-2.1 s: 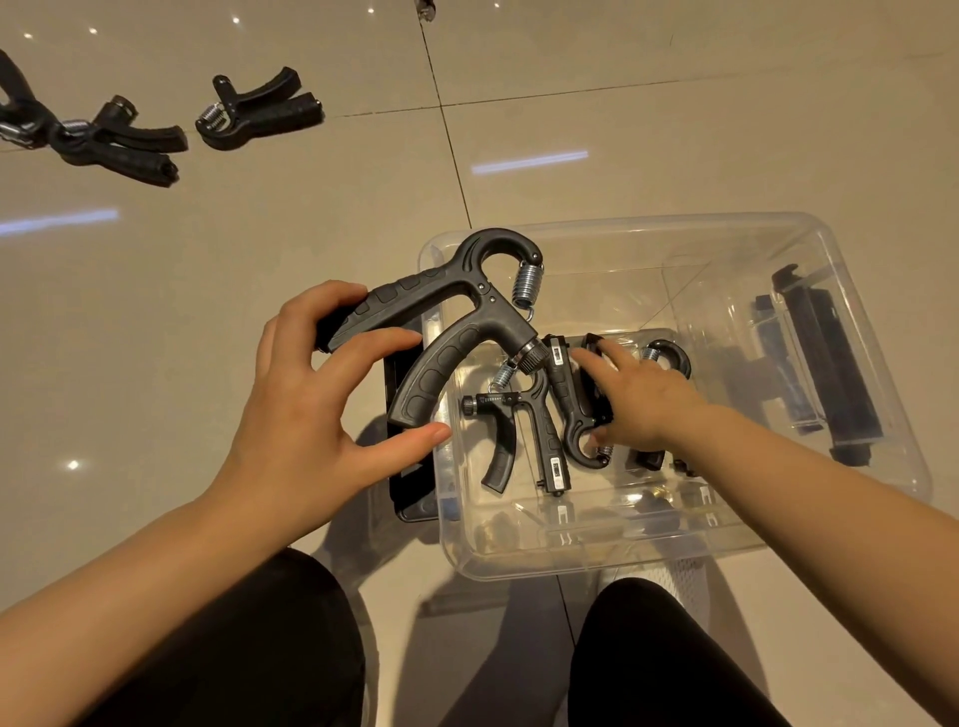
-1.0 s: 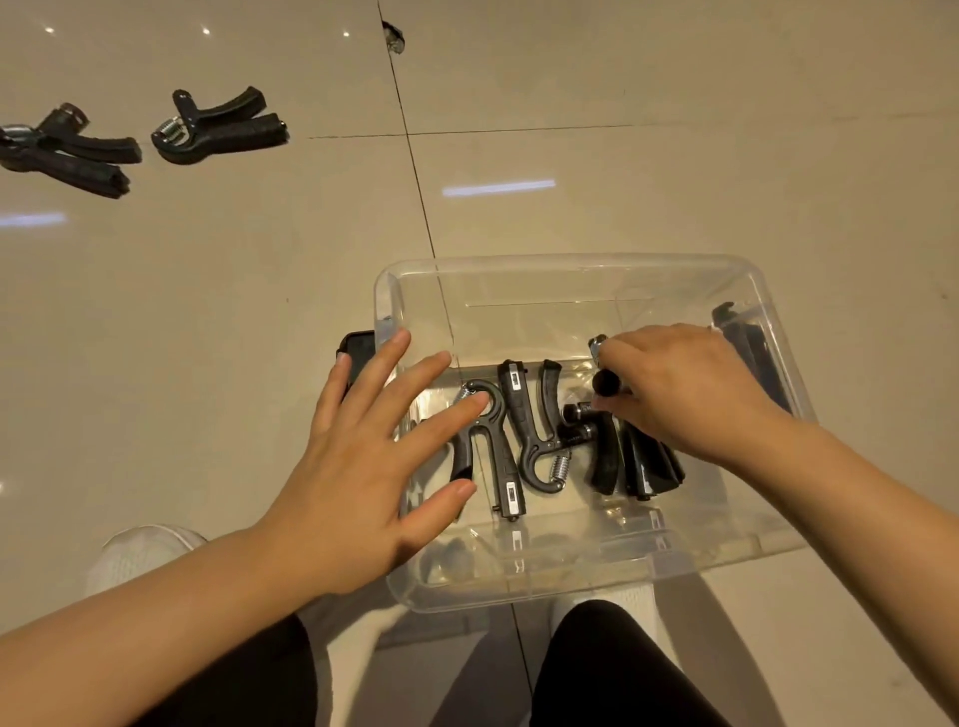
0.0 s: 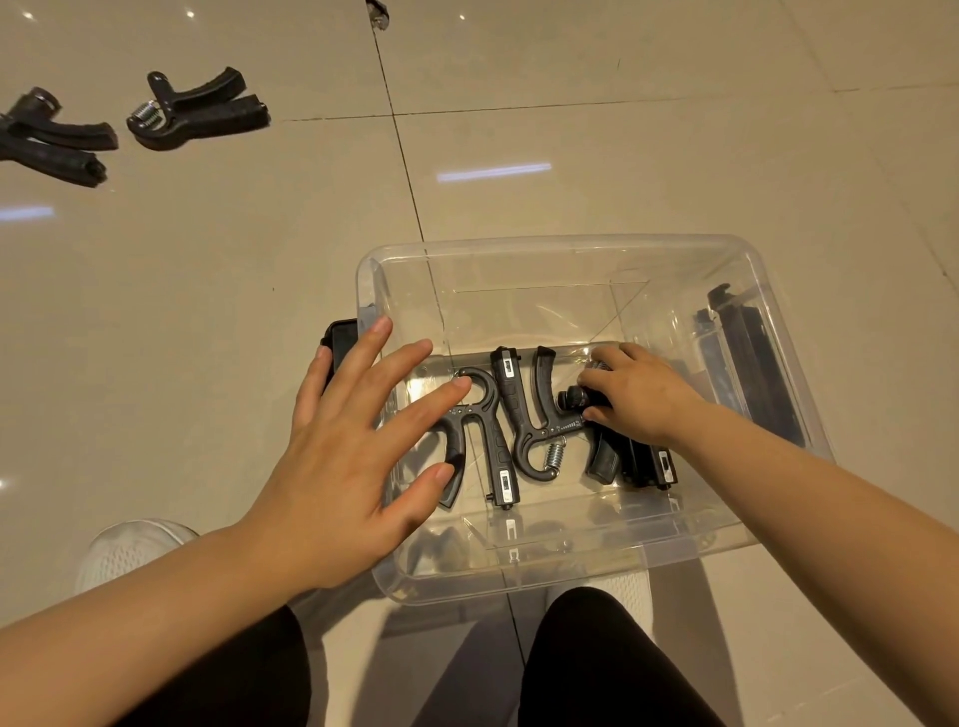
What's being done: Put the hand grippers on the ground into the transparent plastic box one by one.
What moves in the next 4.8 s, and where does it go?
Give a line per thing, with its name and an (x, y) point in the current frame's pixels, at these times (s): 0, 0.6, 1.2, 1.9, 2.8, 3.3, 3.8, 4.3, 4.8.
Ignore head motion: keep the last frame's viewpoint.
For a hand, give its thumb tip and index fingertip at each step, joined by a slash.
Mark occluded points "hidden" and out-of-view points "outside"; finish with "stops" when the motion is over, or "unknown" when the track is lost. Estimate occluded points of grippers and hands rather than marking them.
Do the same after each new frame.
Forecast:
left hand: (448, 453)/(468, 373) (445, 448)/(469, 376) (445, 450)/(469, 378) (460, 501)/(476, 389) unknown
right hand: (580, 411)/(579, 380) (552, 436)/(542, 360) (521, 456)/(484, 377) (536, 472)/(511, 364) unknown

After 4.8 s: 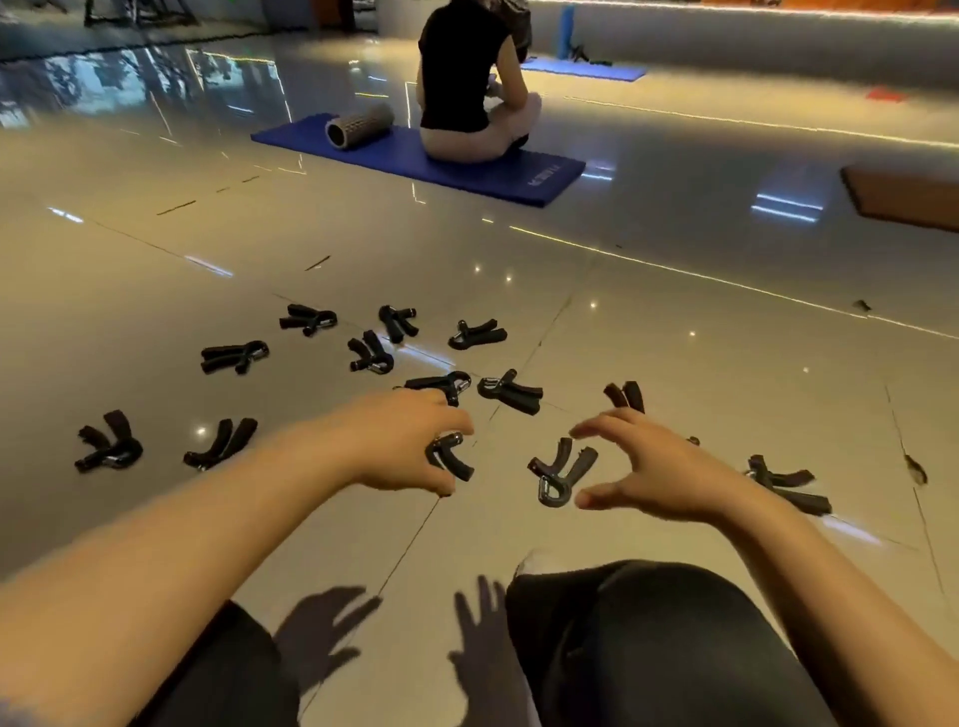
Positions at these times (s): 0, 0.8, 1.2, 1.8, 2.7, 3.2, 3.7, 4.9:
black hand gripper: (447, 456) (447, 456) (448, 473) (444, 476) (443, 461) (437, 456) (446, 459) (432, 452)
black hand gripper: (560, 474) (560, 474) (558, 485) (549, 505) (541, 521) (543, 522) (535, 507) (499, 464)
left hand: (471, 471)/(488, 414) (439, 532)/(441, 490) (474, 536)/(475, 486) (467, 522)/(497, 474) (465, 457)/(451, 429) (459, 446)/(458, 419) (469, 450)/(469, 427) (458, 445)/(459, 430)
right hand: (567, 495)/(560, 422) (549, 514)/(543, 476) (539, 533)/(542, 489) (559, 489)/(541, 454) (563, 525)/(556, 488) (562, 526)/(556, 490) (546, 513)/(552, 475) (479, 447)/(484, 429)

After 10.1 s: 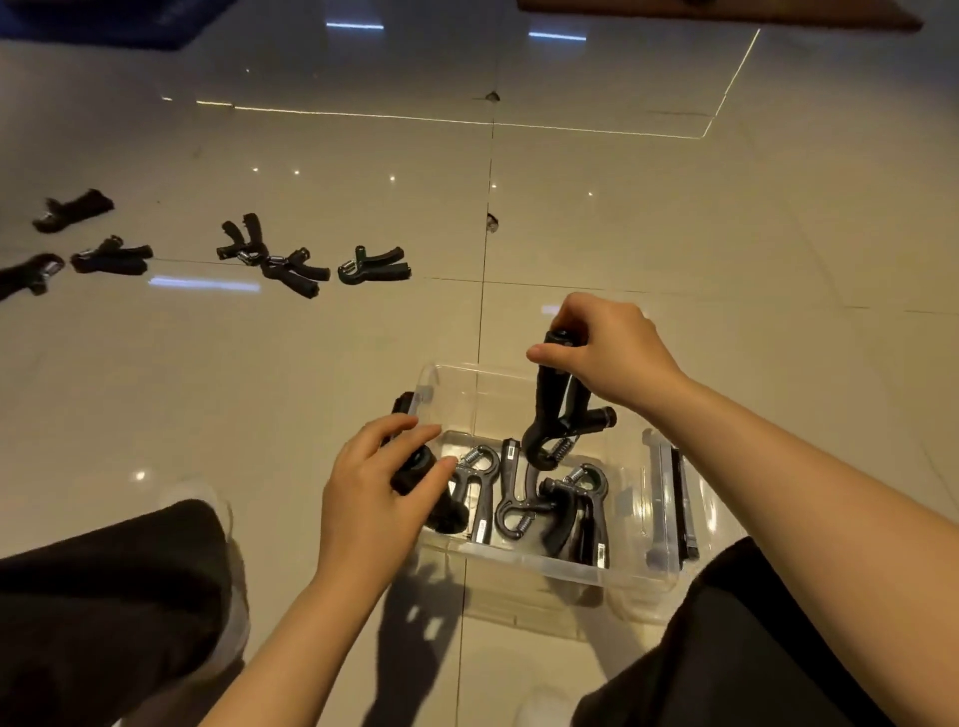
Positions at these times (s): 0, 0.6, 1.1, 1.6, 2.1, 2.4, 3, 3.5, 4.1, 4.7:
black hand gripper: (429, 487) (412, 478) (418, 489) (426, 498) (421, 493) (452, 454) (475, 509) (509, 471) (492, 462) (475, 481)
black hand gripper: (560, 402) (515, 488) (516, 488) (520, 485) stops
left hand: (451, 459)/(442, 423) (418, 455)/(415, 427) (431, 468)/(427, 434) (440, 488)/(437, 455) (437, 487)/(432, 461) (504, 505)/(492, 485) (533, 596)/(537, 583) (532, 589)/(524, 528) (445, 489)/(442, 452) (437, 489)/(438, 458)
right hand: (524, 348)/(552, 332) (489, 446)/(513, 441) (513, 505)/(495, 454) (552, 502)/(495, 477) (509, 471)/(497, 418) (504, 427)/(498, 393) (445, 495)/(438, 468) (475, 475)/(470, 434) (477, 461)/(471, 427) (455, 474)/(454, 451)

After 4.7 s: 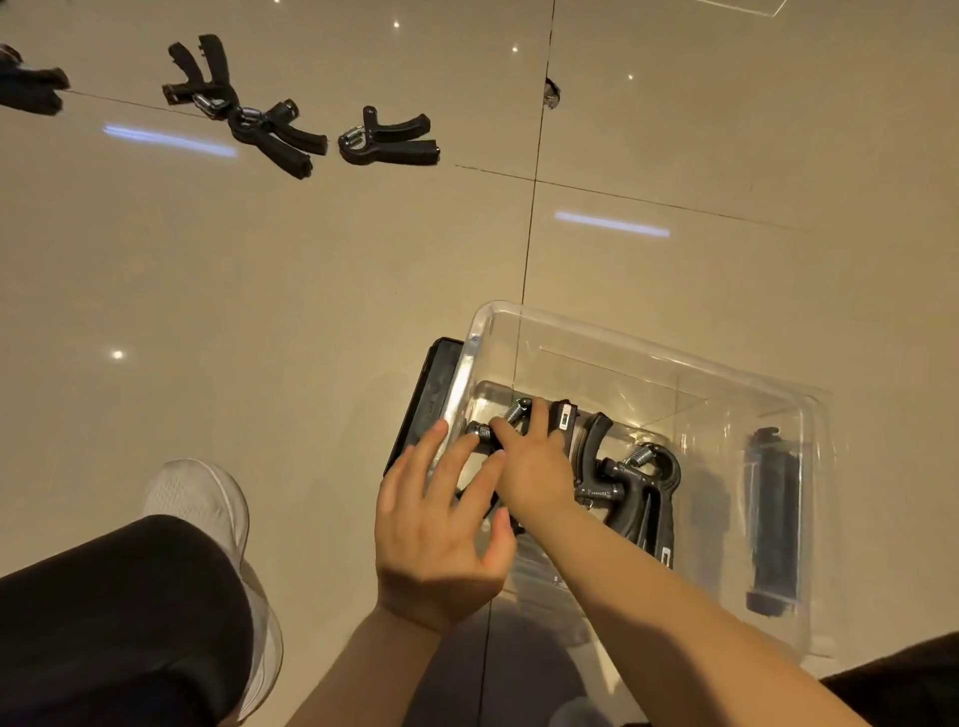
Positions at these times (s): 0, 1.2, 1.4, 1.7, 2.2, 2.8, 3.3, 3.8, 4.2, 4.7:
black hand gripper: (512, 450) (487, 578) (487, 578) (487, 578) (505, 471) (502, 466) (502, 467) (489, 489) (489, 489) hidden
left hand: (492, 500)/(492, 453) (412, 660)/(424, 568) outside outside/(514, 544) (434, 542)/(483, 440) (437, 559)/(488, 443) (437, 562)/(488, 444) (410, 530)/(471, 427) (26, 391)/(82, 304) outside
right hand: (497, 451)/(494, 417) (517, 695)/(523, 546) outside outside/(525, 557) (504, 497)/(492, 416) (489, 497)/(494, 415) (493, 499)/(475, 414) (481, 475)/(486, 396) (228, 469)/(230, 342) outside/(50, 94)

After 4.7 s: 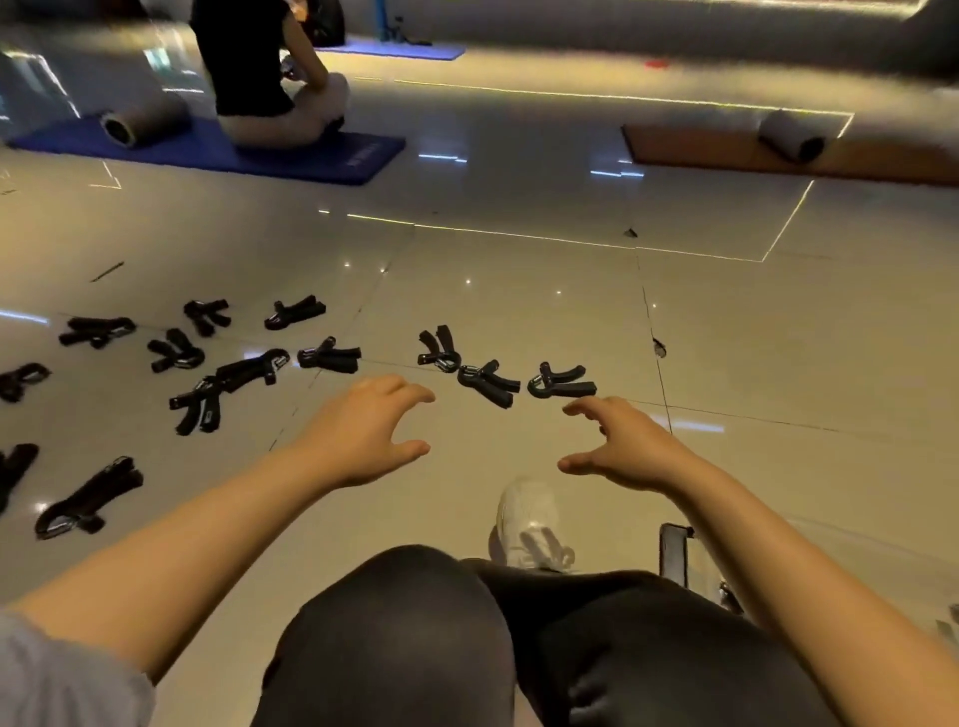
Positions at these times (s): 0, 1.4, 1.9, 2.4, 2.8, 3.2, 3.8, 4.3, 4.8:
black hand gripper: (559, 382) (555, 385) (558, 416) (573, 379) (568, 381) (574, 374) (563, 342) (661, 358) outside
black hand gripper: (487, 382) (486, 381) (483, 392) (516, 371) (509, 360) (508, 369) (512, 316) (544, 357) outside
left hand: (436, 440)/(440, 385) (495, 422)/(507, 395) (489, 431)/(512, 405) (523, 383)/(532, 355) (520, 364)/(532, 339) (516, 382)/(527, 368) (528, 305)/(540, 288) (610, 305)/(608, 250) outside
right hand: (556, 464)/(562, 404) (576, 402)/(573, 385) (559, 447)/(582, 414) (564, 376)/(583, 362) (542, 373)/(554, 376) (560, 370)/(574, 359) (547, 331)/(573, 303) (636, 324)/(667, 275) outside

